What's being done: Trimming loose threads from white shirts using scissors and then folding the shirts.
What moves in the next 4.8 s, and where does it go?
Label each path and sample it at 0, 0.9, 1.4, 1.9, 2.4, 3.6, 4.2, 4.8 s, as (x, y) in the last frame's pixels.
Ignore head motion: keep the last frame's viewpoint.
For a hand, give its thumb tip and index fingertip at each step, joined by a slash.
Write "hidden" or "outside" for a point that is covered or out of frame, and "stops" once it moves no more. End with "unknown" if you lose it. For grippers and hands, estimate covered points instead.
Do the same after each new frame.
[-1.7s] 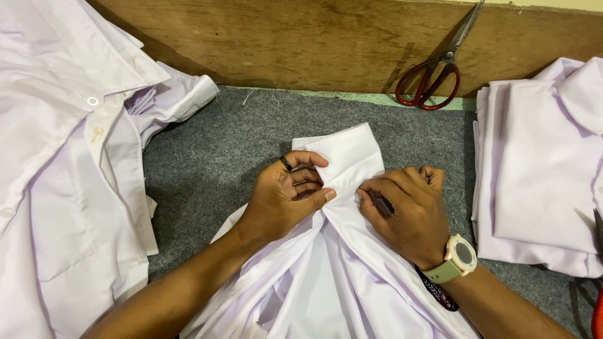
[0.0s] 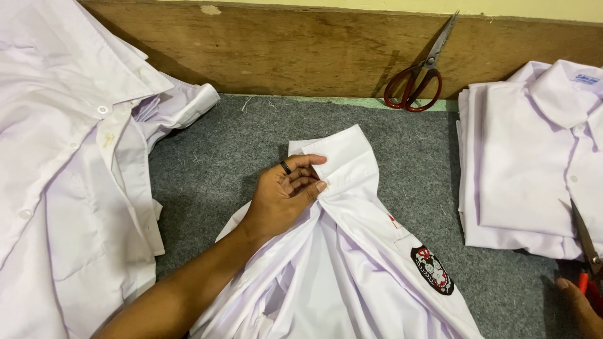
orange-handled scissors: (593, 266) (519, 266) (395, 209) (394, 208) (393, 210) (391, 206) stops
left hand: (324, 184)/(322, 160) (316, 178)/(321, 166) (314, 179)/(317, 169) (314, 177)/(317, 173) (317, 184)/(314, 172) (317, 186)/(318, 172) (322, 190)/(321, 172) (311, 179)/(316, 177)
right hand: (563, 285)/(555, 288) (504, 284)/(523, 234) (403, 228)/(400, 191) (398, 227)/(398, 194) (391, 227)/(397, 195) (393, 221)/(395, 193) (395, 220)/(394, 196) (396, 222)/(399, 194)

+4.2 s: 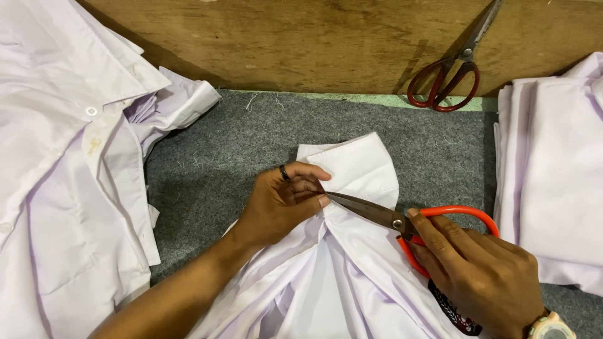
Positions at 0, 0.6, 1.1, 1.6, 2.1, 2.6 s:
left hand: (329, 200)/(328, 180) (317, 187)/(323, 185) (317, 186)/(324, 187) (317, 186)/(323, 179) (323, 195)/(326, 179) (323, 195)/(325, 178)

